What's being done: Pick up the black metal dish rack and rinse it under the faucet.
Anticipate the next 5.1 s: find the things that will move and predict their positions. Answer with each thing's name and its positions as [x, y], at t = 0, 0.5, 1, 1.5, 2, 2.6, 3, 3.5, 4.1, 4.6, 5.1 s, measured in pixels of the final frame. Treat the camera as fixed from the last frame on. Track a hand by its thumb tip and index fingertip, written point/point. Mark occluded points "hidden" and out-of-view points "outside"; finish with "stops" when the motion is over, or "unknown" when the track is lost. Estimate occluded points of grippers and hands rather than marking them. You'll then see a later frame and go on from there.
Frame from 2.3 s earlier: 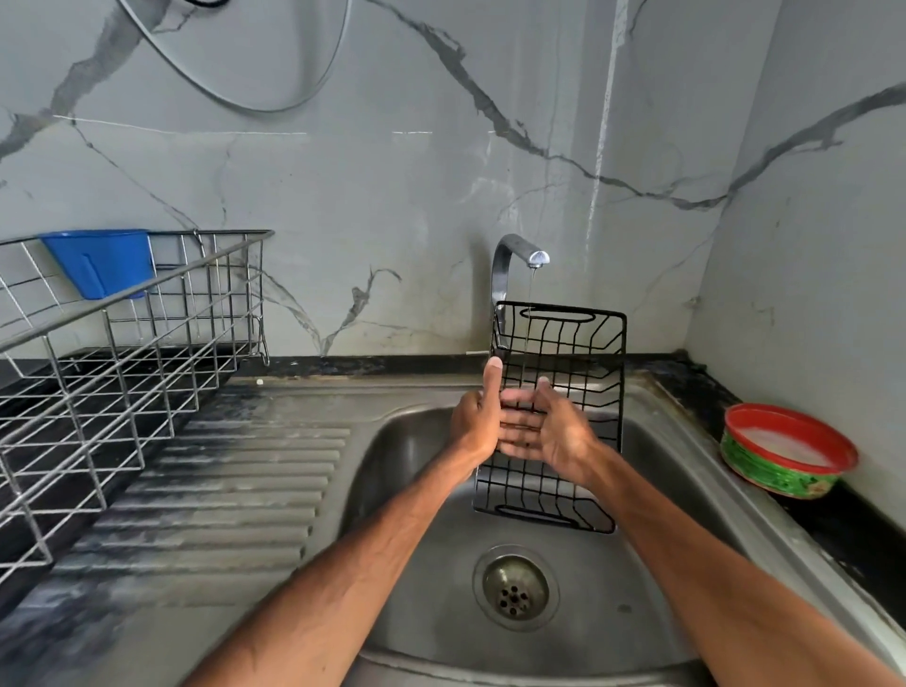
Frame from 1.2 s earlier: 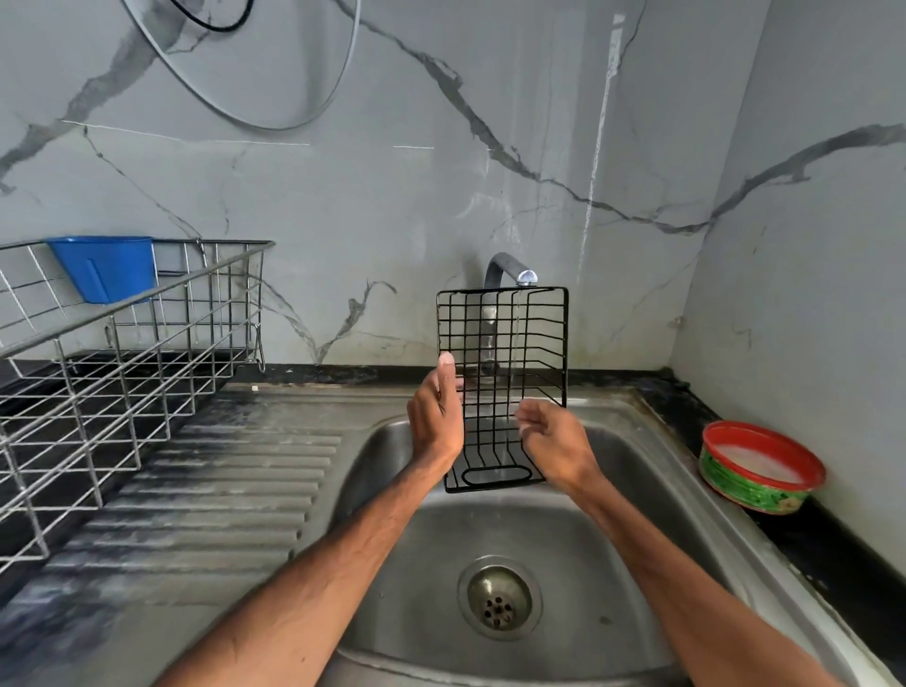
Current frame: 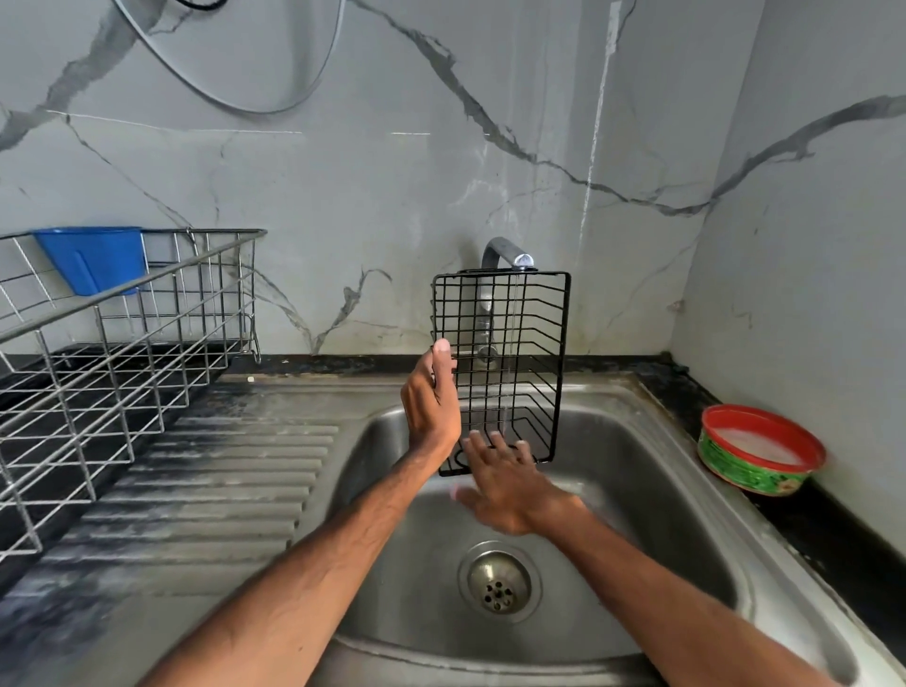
black wire dish rack: [501, 368] [505, 375] [487, 372] [469, 418] [509, 442] [506, 445] [503, 446] [507, 434] [508, 445] [508, 455] [497, 459]
left hand: [438, 347]/[451, 354] [445, 343]/[462, 361] [431, 336]/[442, 360] [455, 342]/[420, 397] [460, 360]/[451, 388] [465, 344]/[460, 346] [486, 329]/[484, 334] [501, 432]/[460, 370] [473, 485]/[450, 401] [473, 510]/[440, 409] [454, 496]/[443, 403]
right hand: [449, 488]/[464, 434] [504, 445]/[506, 451] [479, 472]/[476, 470] [509, 409]/[530, 418] [581, 426]/[560, 435] [577, 422]/[558, 433] [574, 420]/[557, 431] [568, 392]/[561, 387] [560, 454]/[555, 417] [562, 461]/[554, 423] [543, 483]/[525, 397]

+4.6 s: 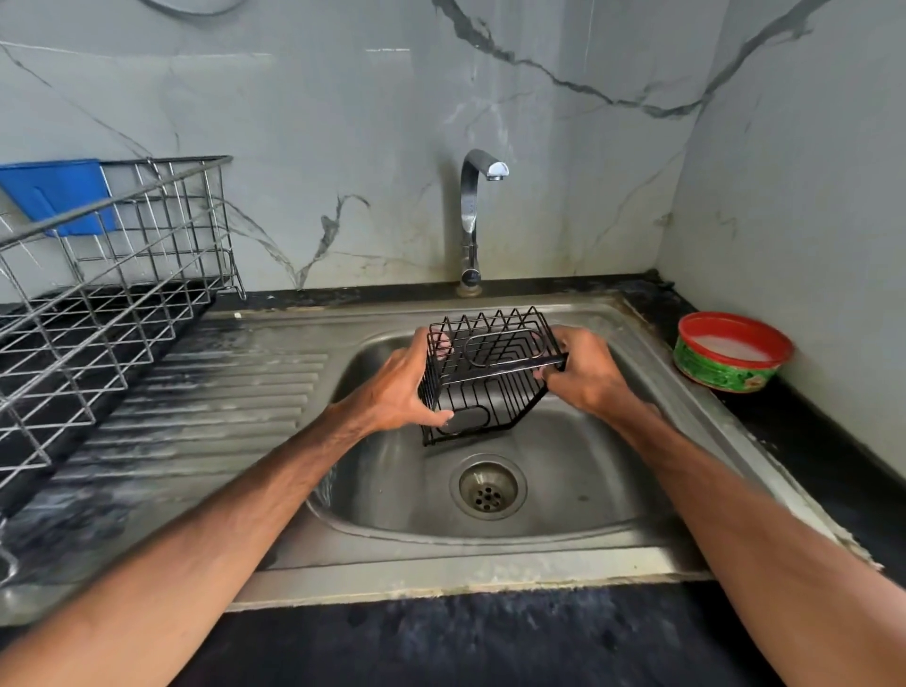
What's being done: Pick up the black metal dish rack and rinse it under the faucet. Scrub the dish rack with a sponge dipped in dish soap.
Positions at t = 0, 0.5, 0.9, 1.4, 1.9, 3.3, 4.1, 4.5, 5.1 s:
black wire dish rack: [490, 371] [480, 375] [504, 396] [520, 416] [499, 411] [480, 375] [489, 379] stops
left hand: [457, 421]/[423, 331] [440, 410]/[426, 325] [456, 359]/[407, 354] [524, 376]/[510, 345] [456, 330]/[488, 338] [474, 394]/[422, 324] [479, 404]/[437, 332] stops
right hand: [542, 374]/[535, 340] [523, 393]/[504, 314] [492, 364]/[540, 322] [541, 317]/[571, 346] [538, 353]/[529, 368] [584, 308]/[570, 309] [699, 338]/[729, 313] [707, 329]/[727, 319] [736, 307]/[726, 304]

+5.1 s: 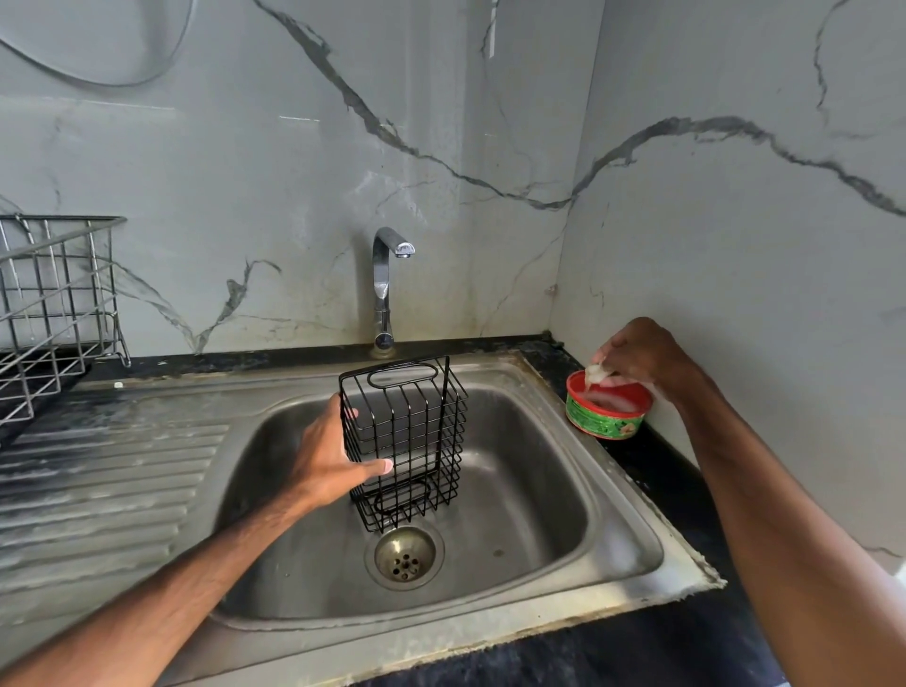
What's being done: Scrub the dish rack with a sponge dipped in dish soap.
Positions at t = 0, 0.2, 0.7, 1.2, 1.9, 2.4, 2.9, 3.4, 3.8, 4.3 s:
thin white sponge: [599, 374] [601, 371] [599, 369] [602, 366] [517, 348] [447, 351] [422, 372] [396, 395] [449, 349] [363, 378]
right hand: [607, 366]/[600, 363] [598, 371]/[602, 358] [603, 364]/[603, 351] [602, 361]/[602, 351] [513, 331]/[519, 339] [437, 353]/[447, 341] [397, 413]/[358, 388] [450, 406]/[378, 381] [458, 350]/[444, 335] [387, 382]/[357, 366]

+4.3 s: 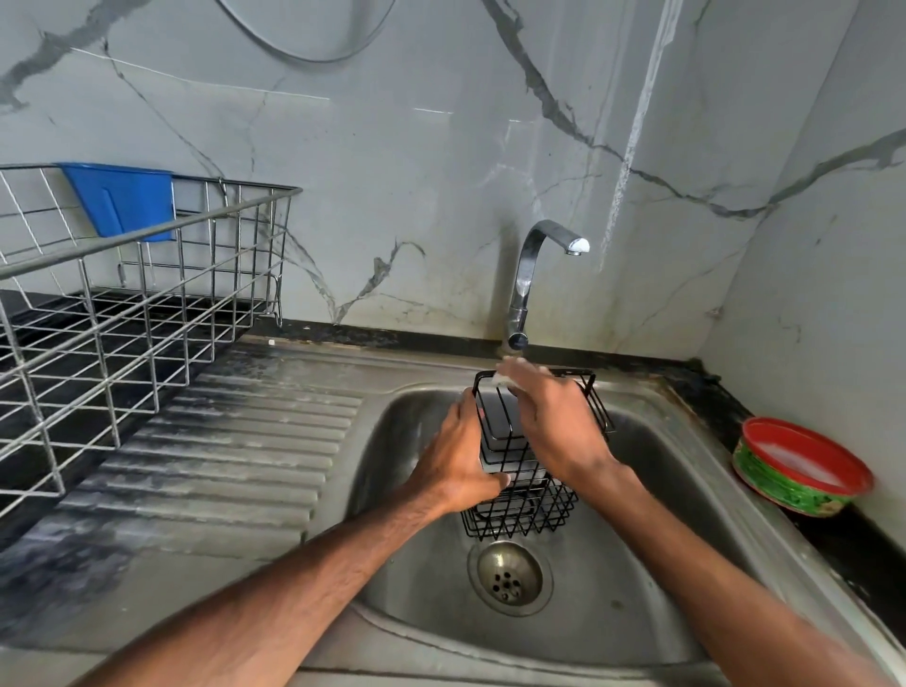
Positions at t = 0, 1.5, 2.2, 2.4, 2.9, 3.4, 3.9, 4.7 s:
black wire dish rack: [529, 453] [508, 444] stops
thin white sponge: [505, 380] [553, 381] [568, 405] [586, 399] [589, 402] [490, 402] [566, 387] [573, 388]
left hand: [510, 480]/[475, 385] [487, 454]/[442, 385] [489, 470]/[445, 377] [491, 471]/[448, 377] [490, 470]/[447, 377] [497, 470]/[449, 386] [493, 467]/[440, 376] [490, 471]/[453, 393]
right hand: [532, 389]/[501, 366] [599, 434]/[548, 376] [564, 392]/[576, 394] [583, 385]/[595, 390] [587, 391]/[588, 382] [523, 431]/[483, 404] [592, 411]/[562, 392] [609, 406]/[579, 385]

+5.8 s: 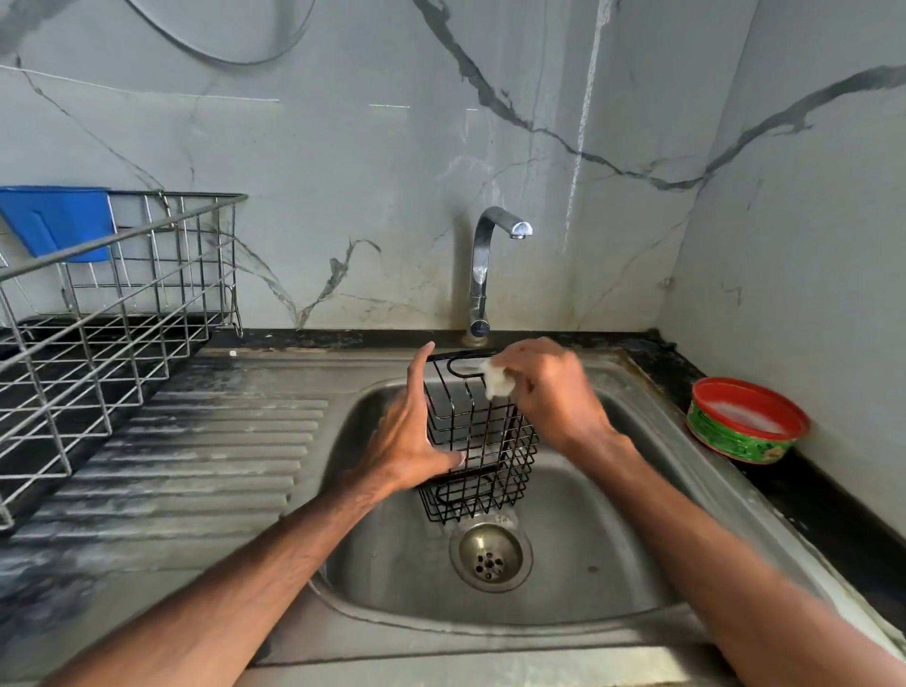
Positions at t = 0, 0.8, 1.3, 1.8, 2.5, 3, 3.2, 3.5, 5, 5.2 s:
black wire dish rack: [481, 433] [489, 434] [477, 436] [479, 440] [489, 454] [512, 482] [495, 465] [518, 480] [508, 476] [515, 480]
thin white sponge: [497, 380] [542, 368] [558, 370] [553, 379] [528, 373] [482, 383] [485, 384] [503, 382] [477, 380] [453, 369]
left hand: [460, 461]/[423, 345] [458, 462]/[443, 350] [456, 459]/[424, 352] [473, 446]/[408, 362] [485, 444]/[419, 403] [491, 432]/[457, 446] [468, 409]/[437, 431] [485, 429]/[447, 438] [484, 423]/[450, 427] [487, 422]/[446, 423]
right hand: [526, 378]/[500, 375] [564, 366]/[537, 353] [575, 370]/[565, 355] [550, 381]/[557, 366] [533, 373]/[523, 353] [511, 404]/[477, 372] [489, 413]/[447, 381] [553, 407]/[492, 362] [518, 392]/[473, 351] [486, 402]/[452, 366]

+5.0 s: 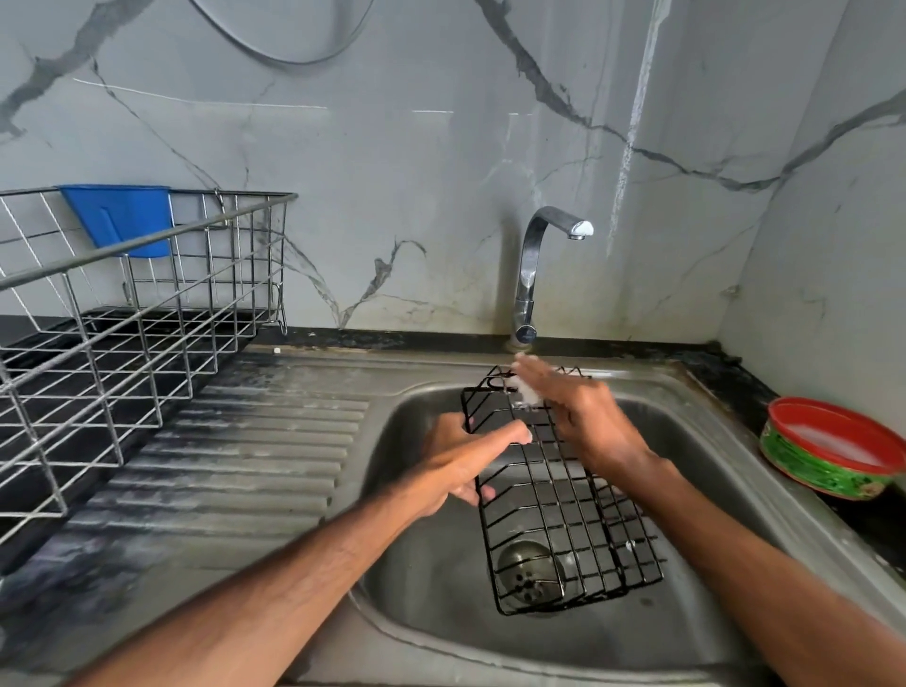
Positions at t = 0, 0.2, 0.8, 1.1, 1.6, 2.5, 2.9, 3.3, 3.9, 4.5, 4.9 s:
black wire dish rack: [558, 493] [564, 498] [547, 480] [532, 471] [553, 480] [514, 465] [517, 466] [514, 472] [526, 477] [530, 484] [536, 486]
thin white sponge: [525, 388] [501, 375] [525, 403] [522, 396] [569, 383] [528, 428] [532, 432] [529, 442] [594, 405] [533, 446] [532, 466]
left hand: [534, 434]/[495, 436] [537, 433]/[489, 432] [516, 419]/[478, 431] [511, 408]/[474, 429] [521, 420]/[481, 436] [518, 426]/[486, 437] [517, 427]/[509, 431] [518, 433]/[502, 432] [516, 443]/[491, 445] [519, 446]/[491, 451] [524, 445]/[496, 458]
right hand: [569, 402]/[522, 357] [534, 412]/[500, 372] [585, 428]/[530, 392] [562, 428]/[517, 388] [608, 407]/[564, 364] [552, 441]/[514, 415] [554, 445]/[516, 418] [550, 449]/[514, 436] [600, 411]/[588, 385] [562, 494]/[531, 455] [589, 536]/[527, 457]

